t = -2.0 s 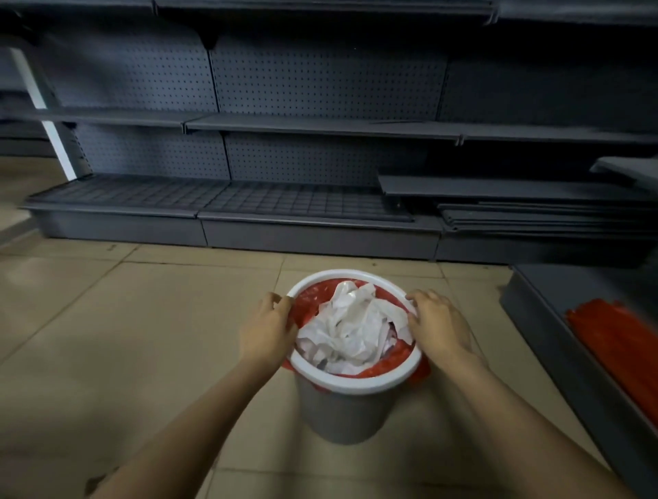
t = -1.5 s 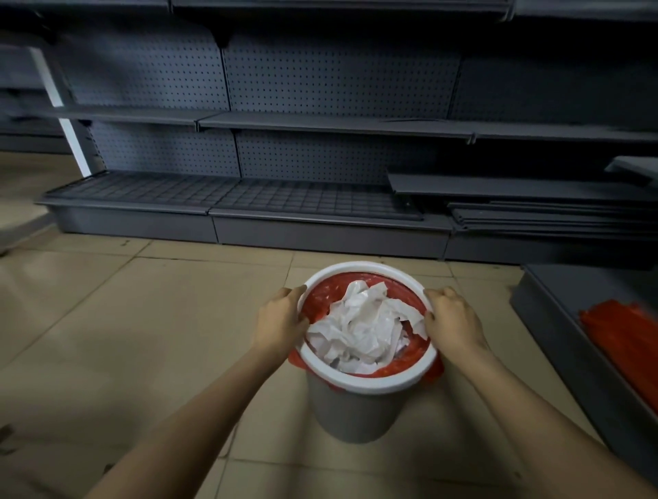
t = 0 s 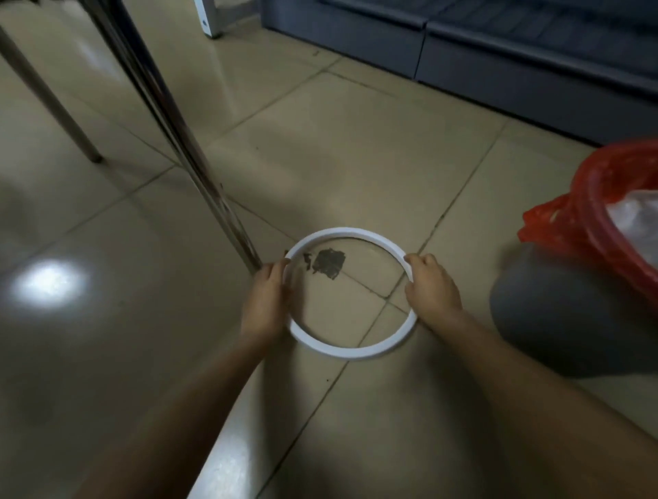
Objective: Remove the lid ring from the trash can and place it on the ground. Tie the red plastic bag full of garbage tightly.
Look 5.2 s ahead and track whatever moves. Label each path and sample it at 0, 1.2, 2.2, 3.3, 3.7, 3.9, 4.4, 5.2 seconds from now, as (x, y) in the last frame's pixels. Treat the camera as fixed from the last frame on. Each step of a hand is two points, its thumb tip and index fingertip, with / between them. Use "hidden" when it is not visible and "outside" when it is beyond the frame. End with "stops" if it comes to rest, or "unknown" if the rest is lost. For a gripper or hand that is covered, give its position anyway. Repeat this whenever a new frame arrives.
white plastic lid ring: (350, 293) (439, 310) stops
red plastic garbage bag with white paper: (612, 216) (612, 216) (625, 269) (625, 266) outside outside outside outside
left hand: (289, 285)/(291, 261) outside (602, 166)/(620, 170) outside outside (655, 136)/outside (536, 201)/(552, 186) (552, 184)/(553, 181)
right hand: (415, 277)/(409, 254) outside outside outside outside outside outside outside

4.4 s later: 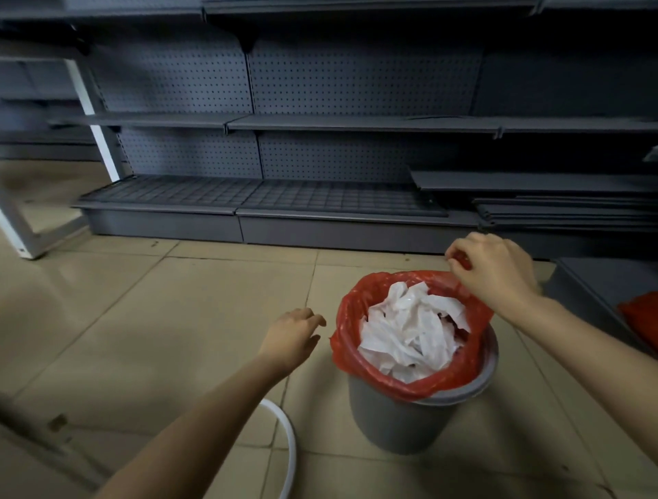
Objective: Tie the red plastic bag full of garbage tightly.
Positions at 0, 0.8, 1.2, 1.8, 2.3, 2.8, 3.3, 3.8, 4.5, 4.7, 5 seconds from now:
red plastic garbage bag with white paper: (410, 331) (409, 334) (412, 335) (411, 337) (412, 341) (413, 338) (414, 326) (407, 332) (407, 342) stops
left hand: (318, 331)/(325, 317) (321, 318)/(320, 317) (349, 263)/(337, 260) (363, 232)/(368, 220) (372, 258)/(363, 248) (365, 237)/(363, 236) (394, 220)/(379, 217) (395, 247)/(390, 234) (406, 266)/(392, 261) (409, 274)/(396, 267) (430, 275)/(401, 275)
right hand: (455, 260)/(451, 258) (469, 264)/(466, 263) (476, 246)/(472, 245) (480, 249)/(474, 250) (470, 293)/(469, 270) (478, 279)/(478, 269) (474, 233)/(482, 224) (420, 244)/(424, 232) (414, 278)/(415, 267) (405, 291)/(414, 273) (407, 288)/(414, 270)

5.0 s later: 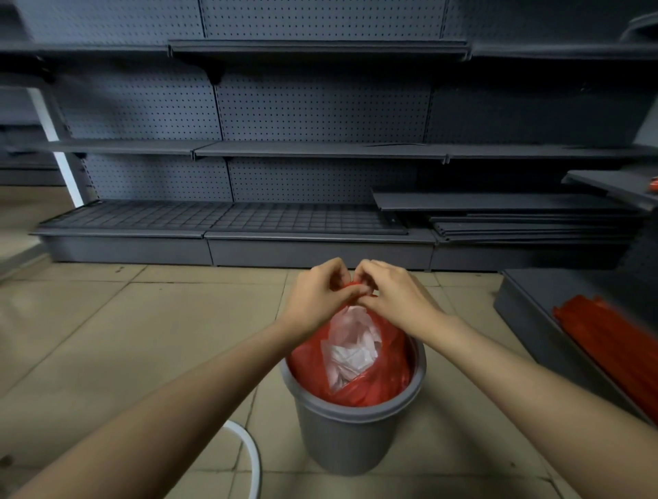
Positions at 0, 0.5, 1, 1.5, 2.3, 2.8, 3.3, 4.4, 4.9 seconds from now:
left hand: (369, 289)/(344, 290) (357, 286)/(351, 283) (355, 304)/(341, 287) (356, 306)/(347, 295) (341, 303)/(337, 302) (350, 293)/(352, 307) (346, 312)/(355, 313) (330, 293)/(322, 292) (307, 317)/(296, 314)
right hand: (351, 301)/(356, 285) (362, 287)/(365, 283) (355, 291)/(342, 274) (356, 294)/(357, 286) (341, 313)/(347, 306) (354, 305)/(354, 299) (361, 307)/(363, 307) (389, 287)/(393, 284) (404, 308)/(406, 304)

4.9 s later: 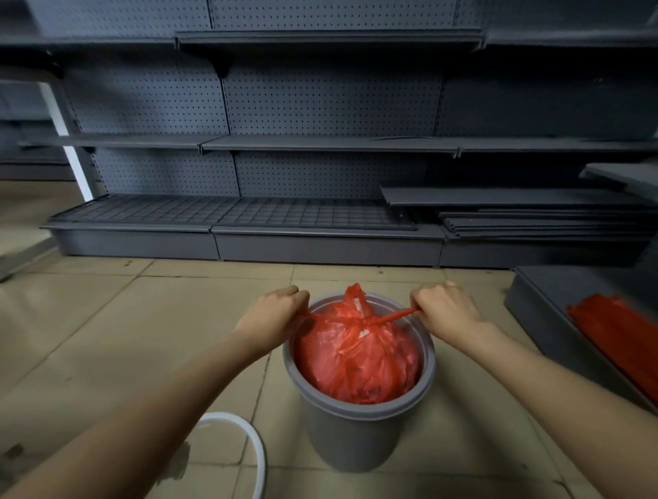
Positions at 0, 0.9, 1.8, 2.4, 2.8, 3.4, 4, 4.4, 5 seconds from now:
left hand: (314, 312)/(303, 310) (328, 306)/(328, 304) (324, 315)/(323, 312) (337, 336)/(336, 331) (322, 337)/(321, 332) (364, 323)/(365, 298) (365, 321)/(371, 317) (375, 304)/(365, 300) (359, 304)/(360, 301)
right hand: (414, 305)/(416, 301) (390, 308)/(396, 304) (394, 318)/(403, 314) (399, 352)/(402, 342) (389, 336)/(393, 328) (364, 326)/(364, 314) (372, 321)/(369, 315) (378, 286)/(373, 283) (350, 307)/(362, 291)

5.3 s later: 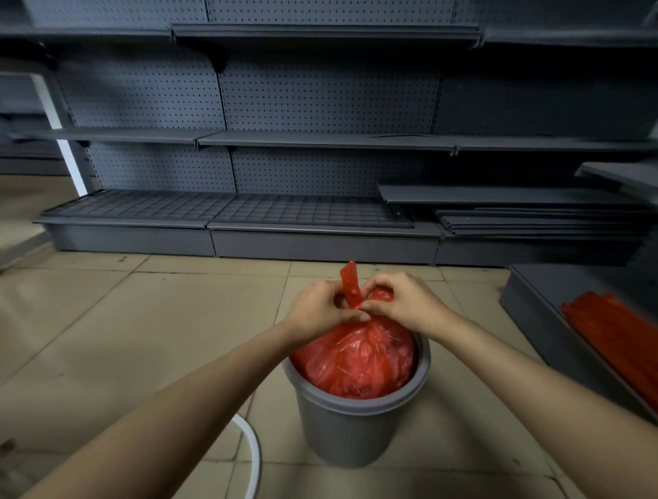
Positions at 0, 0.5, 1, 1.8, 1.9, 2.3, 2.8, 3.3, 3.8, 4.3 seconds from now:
left hand: (376, 314)/(362, 303) (354, 308)/(356, 304) (345, 316)/(362, 304) (341, 313)/(351, 304) (339, 313)/(350, 304) (338, 313)/(346, 304) (348, 304)/(339, 304) (354, 302)/(349, 302) (345, 311)/(345, 303) (326, 302)/(328, 298)
right hand: (360, 306)/(358, 297) (368, 298)/(369, 296) (364, 303)/(366, 300) (345, 317)/(349, 309) (347, 316)/(351, 308) (358, 325)/(360, 314) (356, 314)/(359, 305) (347, 310)/(357, 305) (364, 317)/(367, 312) (369, 313)/(380, 313)

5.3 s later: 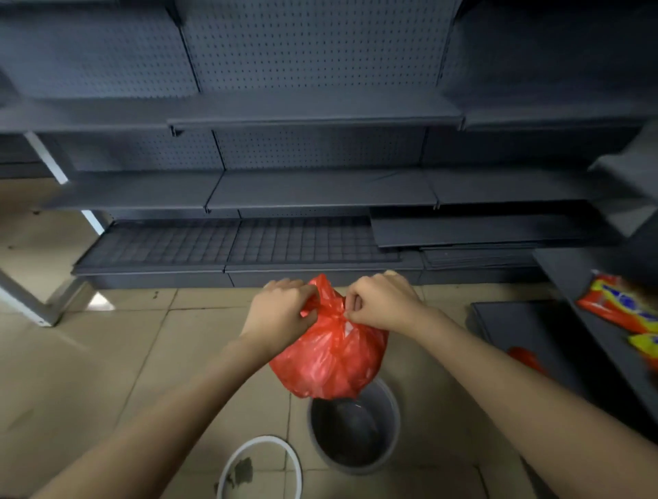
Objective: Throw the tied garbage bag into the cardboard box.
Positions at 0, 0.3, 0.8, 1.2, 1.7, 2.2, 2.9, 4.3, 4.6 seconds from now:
red plastic garbage bag with white paper: (329, 346) (345, 214) hidden hidden hidden hidden hidden hidden hidden
left hand: (315, 308)/(313, 300) (311, 118)/(313, 112) unknown
right hand: (347, 308)/(348, 310) (366, 128)/(374, 138) unknown

